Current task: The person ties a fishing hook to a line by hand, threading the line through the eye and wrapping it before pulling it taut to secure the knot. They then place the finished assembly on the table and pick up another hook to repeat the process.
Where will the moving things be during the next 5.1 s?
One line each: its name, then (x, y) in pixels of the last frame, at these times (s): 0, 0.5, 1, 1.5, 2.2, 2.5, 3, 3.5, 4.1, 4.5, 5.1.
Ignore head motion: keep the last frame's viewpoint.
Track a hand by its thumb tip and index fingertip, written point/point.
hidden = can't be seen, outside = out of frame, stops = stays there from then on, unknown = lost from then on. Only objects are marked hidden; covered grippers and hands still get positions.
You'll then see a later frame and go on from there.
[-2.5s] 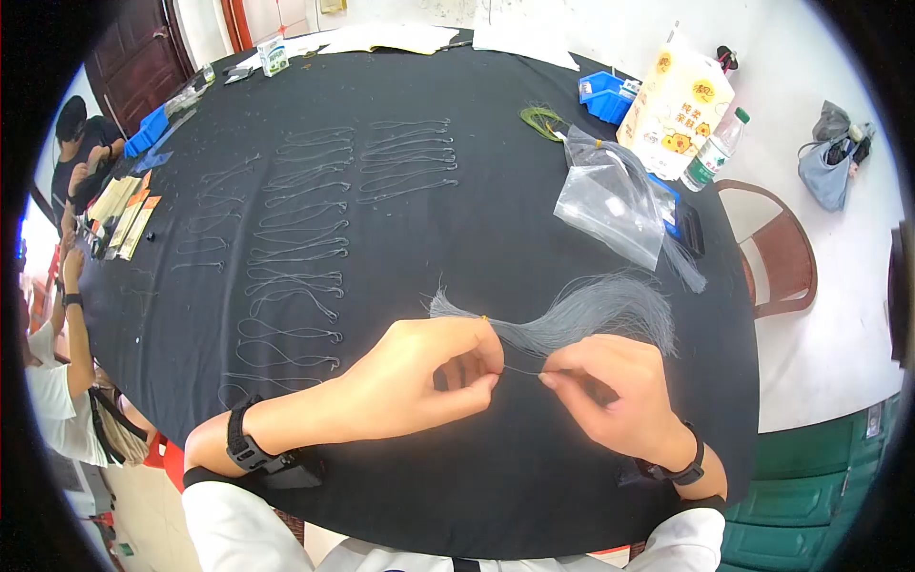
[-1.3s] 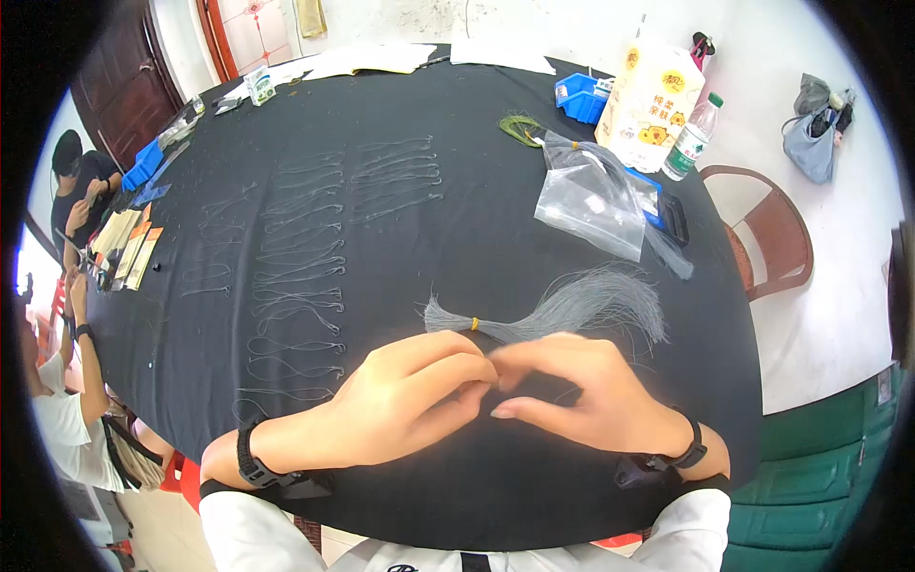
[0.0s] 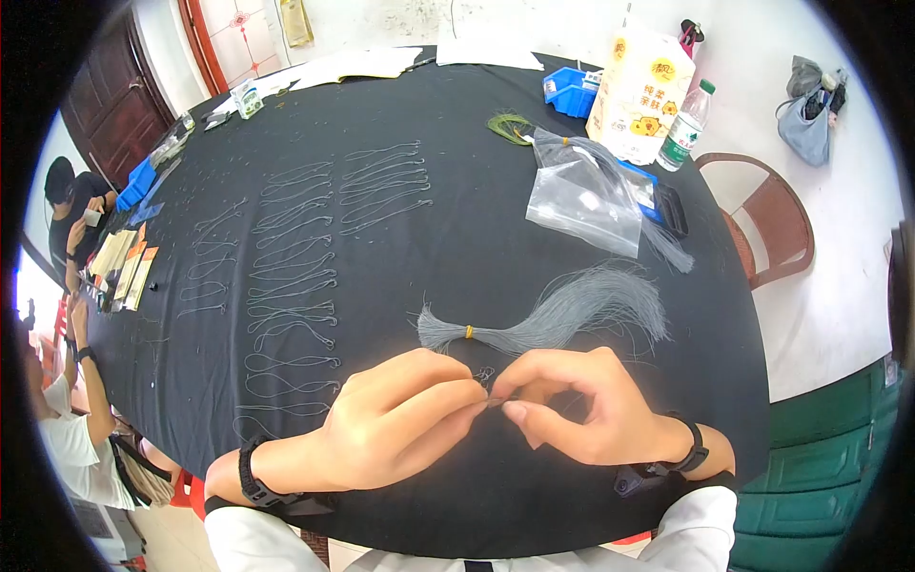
strand of grey fishing line: (497, 402) (493, 403) (494, 412) (496, 402) (495, 401) (494, 403) (494, 408) (493, 410) (493, 408) (501, 303) (401, 256)
small metal fishing hook: (488, 402) (490, 403) (491, 412) (486, 402) (489, 400) (491, 403) (492, 408) (488, 410) (490, 408) (412, 298) (381, 260)
left hand: (469, 410)/(478, 393) (472, 412)/(479, 397) (469, 415)/(479, 403) (461, 413)/(471, 388) (465, 410)/(473, 388) (468, 414)/(476, 392) (468, 418)/(479, 398) (470, 417)/(482, 403) (470, 412)/(481, 401) (398, 299)/(409, 297) (363, 253)/(376, 262)
right hand: (510, 413)/(504, 402) (505, 400)/(500, 397) (506, 417)/(497, 412) (516, 409)/(516, 399) (508, 411)/(512, 392) (509, 413)/(511, 402) (509, 415)/(504, 403) (506, 414)/(501, 407) (505, 410)/(504, 406) (617, 327)/(608, 329) (613, 341)/(608, 324)

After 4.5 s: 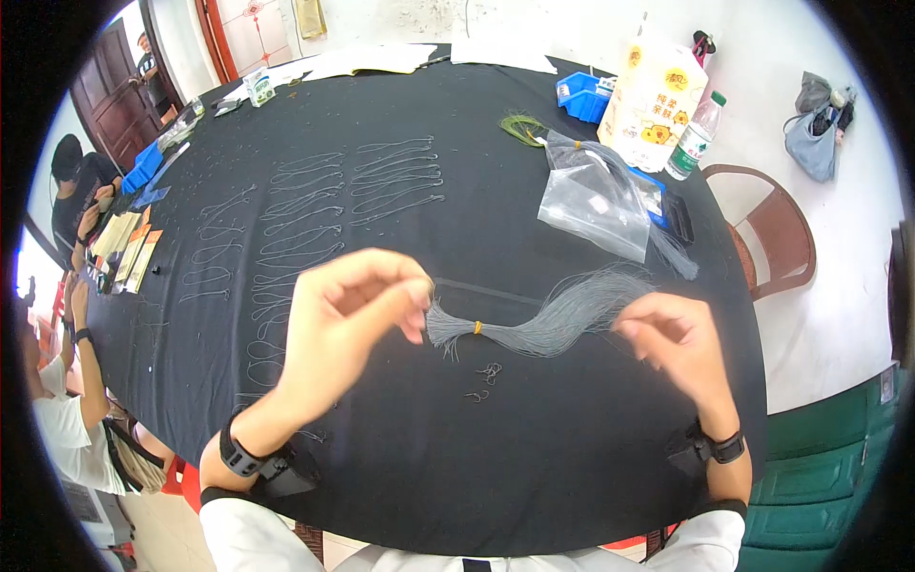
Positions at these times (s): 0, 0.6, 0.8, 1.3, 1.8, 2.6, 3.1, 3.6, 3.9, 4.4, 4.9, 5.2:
strand of grey fishing line: (518, 297) (420, 246) (421, 252) (390, 223) (390, 222) (450, 257) (495, 364) (491, 371) stops
small metal fishing hook: (432, 287) (400, 248) (398, 256) (364, 227) (362, 225) (324, 201) (491, 341) (486, 363) stops
left hand: (417, 288)/(428, 287) (383, 241)/(395, 250) (375, 249)/(393, 260) (342, 225)/(363, 233) (342, 222)/(360, 236) (299, 202)/(319, 204) (456, 329)/(467, 336) (471, 357)/(479, 357) (472, 364)/(486, 367) (473, 361)/(481, 362) (475, 370)/(481, 368) (474, 371)/(478, 366)
right hand: (627, 327)/(618, 329) (621, 341)/(617, 324) (554, 334)/(553, 303) (577, 342)/(584, 332) (575, 335)/(577, 326) (590, 335)/(588, 335) (526, 401)/(516, 381) (494, 378)/(502, 360) (506, 381)/(511, 355) (524, 389)/(513, 371) (518, 382)/(508, 356) (516, 382)/(504, 354)

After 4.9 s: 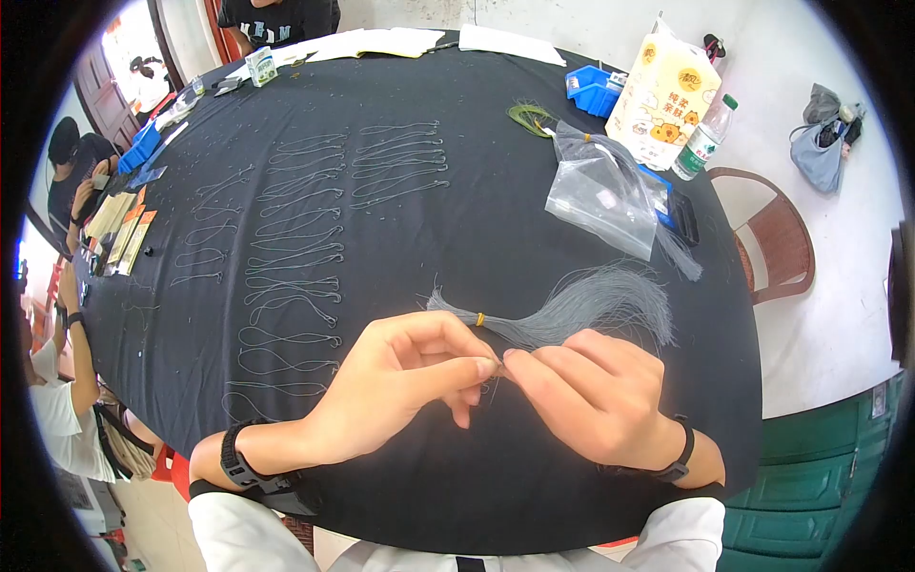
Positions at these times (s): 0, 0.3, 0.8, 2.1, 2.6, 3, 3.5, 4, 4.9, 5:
strand of grey fishing line: (500, 372) (500, 370) (499, 370) (491, 346) (490, 351) (513, 364) (532, 399) (508, 376) (529, 405) (518, 401)
small metal fishing hook: (497, 366) (497, 363) (496, 366) (481, 329) (484, 333) (504, 362) (511, 392) (499, 370) (512, 400) (508, 398)
left hand: (483, 366)/(489, 364) (482, 367)/(486, 362) (488, 370)/(496, 359) (460, 336)/(465, 325) (456, 345)/(468, 325) (476, 365)/(493, 356) (482, 390)/(498, 381) (465, 375)/(483, 360) (484, 395)/(499, 389) (480, 393)/(495, 387)
right hand: (527, 380)/(520, 353) (525, 380)/(515, 351) (522, 379)/(515, 361) (510, 380)/(495, 371) (505, 393)/(512, 375) (541, 374)/(535, 353) (519, 370)/(518, 354) (515, 411)/(503, 388) (518, 381)/(508, 369) (512, 391)/(498, 380)

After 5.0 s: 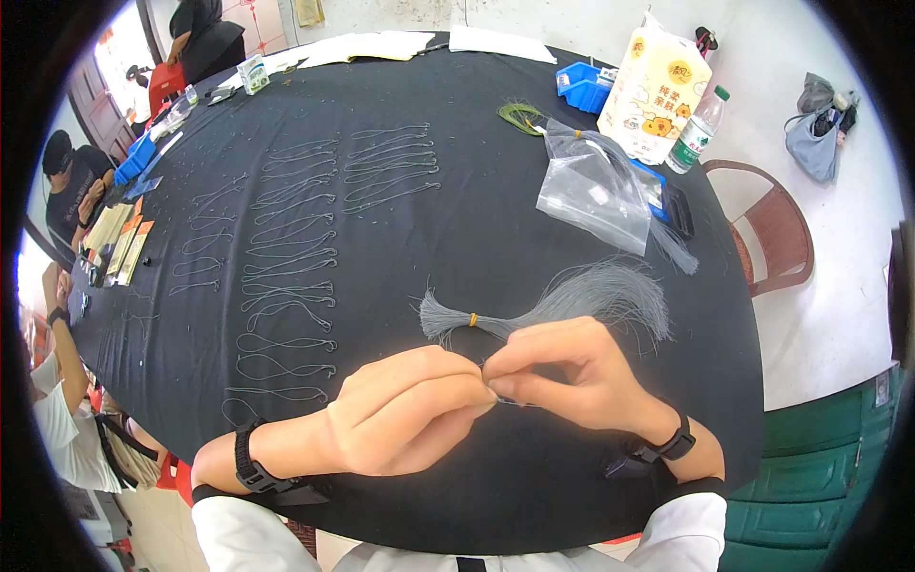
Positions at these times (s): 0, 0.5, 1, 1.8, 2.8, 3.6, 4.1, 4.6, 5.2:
strand of grey fishing line: (508, 400) (498, 358) (501, 361) (516, 381) (506, 384) (503, 385) (507, 405) (507, 397) (516, 383)
small metal fishing hook: (496, 398) (485, 368) (489, 357) (507, 394) (491, 378) (491, 380) (497, 404) (503, 394) (511, 396)
left hand: (470, 393)/(482, 387) (454, 373)/(463, 358) (461, 365)/(473, 350) (474, 390)/(492, 387) (460, 385)/(471, 370) (458, 382)/(471, 372) (468, 395)/(482, 393) (472, 390)/(487, 384) (481, 396)/(499, 389)
right hand: (502, 391)/(488, 380) (504, 406)/(494, 387) (518, 416)/(500, 390) (530, 361)/(532, 348) (502, 426)/(492, 417) (506, 421)/(492, 413) (499, 386)/(496, 377) (523, 398)/(517, 387) (525, 365)/(525, 347)

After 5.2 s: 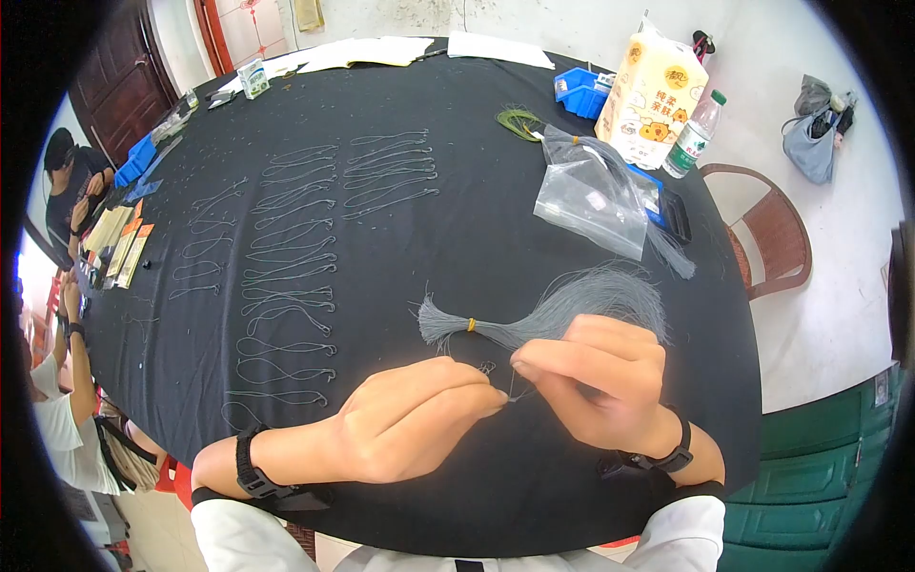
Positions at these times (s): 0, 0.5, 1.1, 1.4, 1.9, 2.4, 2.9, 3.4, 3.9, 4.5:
strand of grey fishing line: (513, 386) (500, 403) (519, 403) (520, 416) (492, 396) (520, 391) (498, 385) (505, 378) (494, 378) (505, 359)
small metal fishing hook: (509, 399) (494, 399) (505, 412) (498, 413) (489, 394) (493, 382) (495, 386) (493, 378) (491, 375) (489, 366)
left hand: (479, 399)/(497, 391) (465, 399)/(476, 387) (463, 410)/(480, 397) (465, 408)/(478, 395) (471, 388)/(481, 377) (461, 377)/(473, 372) (474, 389)/(481, 371) (478, 384)/(491, 355) (484, 398)/(484, 378) (467, 371)/(469, 362)
right hand: (523, 368)/(523, 350) (494, 394)/(485, 382) (531, 385)/(533, 368) (503, 389)/(492, 376) (481, 399)/(462, 398) (521, 326)/(495, 307) (505, 389)/(492, 382) (527, 382)/(504, 378) (507, 390)/(502, 379) (549, 341)/(534, 348)

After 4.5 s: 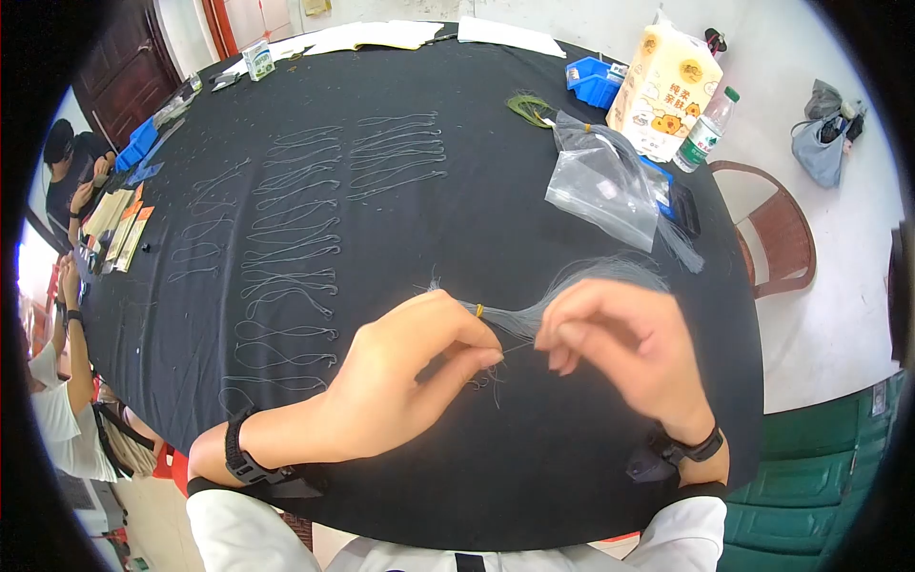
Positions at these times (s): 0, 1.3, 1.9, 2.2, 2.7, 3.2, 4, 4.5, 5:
strand of grey fishing line: (519, 347) (647, 278) (618, 254) (635, 277) (582, 386) (556, 395) (494, 364) (490, 342) (481, 368)
small metal fishing hook: (502, 355) (501, 334) (454, 282) (480, 311) (529, 414) stops
left hand: (477, 359)/(481, 349) (478, 344)/(484, 334) (431, 298)/(438, 288) (460, 321)/(470, 316) (491, 410)/(510, 374) (494, 370)/(500, 354) (480, 371)/(479, 362) (456, 371)/(459, 359) (467, 366)/(468, 347)
right hand: (566, 329)/(550, 336) (825, 217)/(821, 190) (838, 246)/(837, 220) (844, 229)/(846, 222) (744, 301)/(705, 304) (526, 358)/(522, 336) (508, 369)/(505, 356) (511, 349)/(515, 346) (495, 363)/(501, 355)

